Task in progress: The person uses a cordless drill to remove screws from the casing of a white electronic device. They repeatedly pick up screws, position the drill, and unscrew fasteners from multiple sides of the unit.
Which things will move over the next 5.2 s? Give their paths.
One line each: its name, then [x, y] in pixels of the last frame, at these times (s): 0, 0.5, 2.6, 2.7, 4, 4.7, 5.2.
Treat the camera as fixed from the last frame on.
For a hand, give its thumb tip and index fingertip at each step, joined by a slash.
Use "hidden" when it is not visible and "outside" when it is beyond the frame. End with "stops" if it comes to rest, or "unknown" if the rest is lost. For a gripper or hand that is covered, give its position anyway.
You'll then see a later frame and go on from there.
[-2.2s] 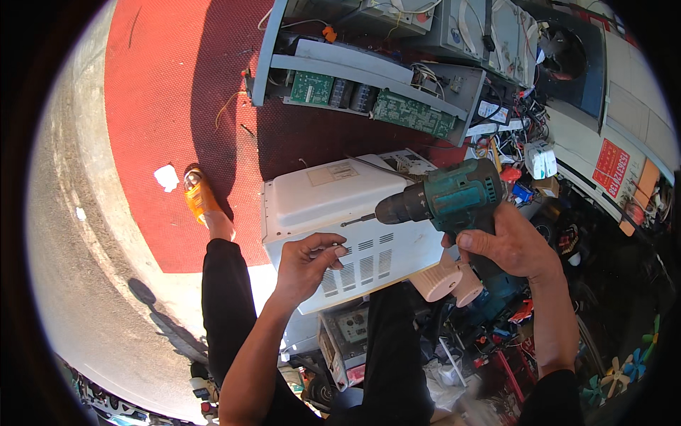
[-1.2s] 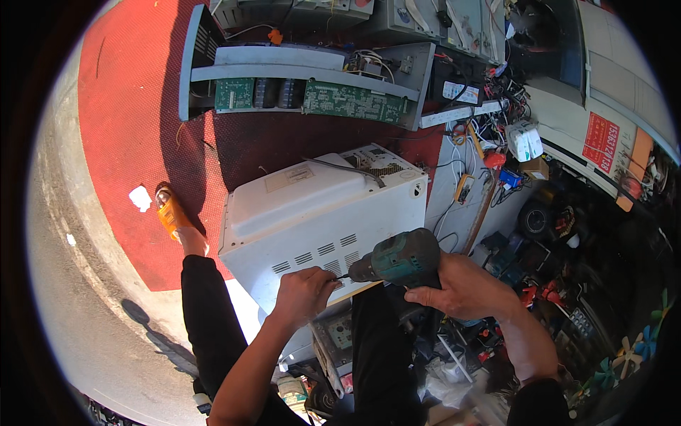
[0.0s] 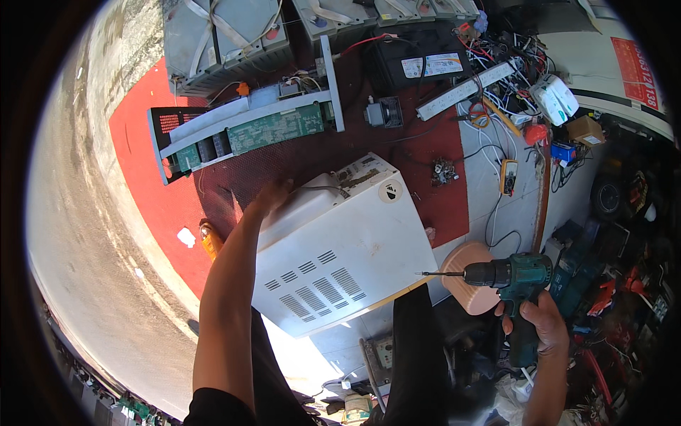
teal cordless drill: [524, 277] [519, 234] [413, 156] stops
white microwave oven: [335, 247] [346, 250] [350, 269] stops
small metal screw: [424, 274] [419, 222] hidden hidden hidden hidden hidden
left hand: [291, 178]/[289, 181] [300, 190]/[300, 192] [319, 240]/[312, 239] stops
right hand: [527, 306]/[510, 285] [520, 257]/[504, 244] [416, 182]/[437, 175] [417, 182]/[437, 174] [415, 183]/[434, 182] [416, 182]/[429, 181] [418, 183]/[429, 179]

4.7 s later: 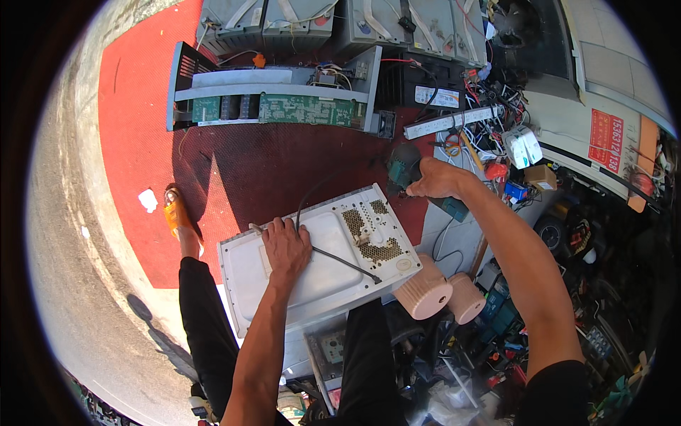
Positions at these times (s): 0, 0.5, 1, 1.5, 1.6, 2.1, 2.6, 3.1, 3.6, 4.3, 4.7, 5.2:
teal cordless drill: [408, 168] [406, 168] [510, 200] [427, 281] [424, 280] [424, 279] [426, 275] [428, 275] [431, 275] [432, 276] [429, 275] [445, 270]
white microwave oven: [317, 261] [317, 261] [316, 250] [305, 240] [308, 237] [326, 235] stops
left hand: [301, 227]/[291, 226] [300, 226]/[291, 226] [282, 206]/[275, 204] [260, 176]/[258, 184] [267, 175]/[265, 186] [382, 149]/[376, 145] [389, 179]/[386, 176] [390, 186]/[392, 175] [395, 181]/[407, 175] [401, 187]/[406, 184] [396, 186]/[401, 181] [432, 196]/[434, 195]
right hand: [407, 190]/[417, 192] [410, 192]/[418, 190] [496, 209]/[487, 204] [434, 282]/[422, 275] [430, 281]/[419, 273] [430, 275]/[419, 273] [431, 274]/[419, 268] [434, 275]/[420, 267] [436, 276]/[424, 269] [436, 277]/[424, 270] [433, 276]/[422, 269] [449, 274]/[436, 265]

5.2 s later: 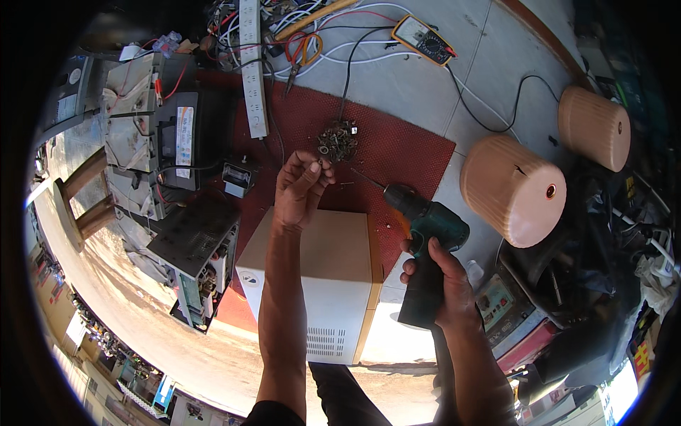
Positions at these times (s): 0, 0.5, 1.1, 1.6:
teal cordless drill: [434, 230] [400, 243] [403, 251] [354, 272]
small metal screw: [321, 162] [306, 204] [308, 233] [275, 272]
left hand: [316, 163]/[316, 159] [298, 205]/[303, 199] [301, 234]/[305, 230] [224, 292]/[241, 277]
right hand: [436, 241]/[412, 237] [396, 266]/[386, 252] [394, 281]/[388, 266] [362, 294]/[356, 281]

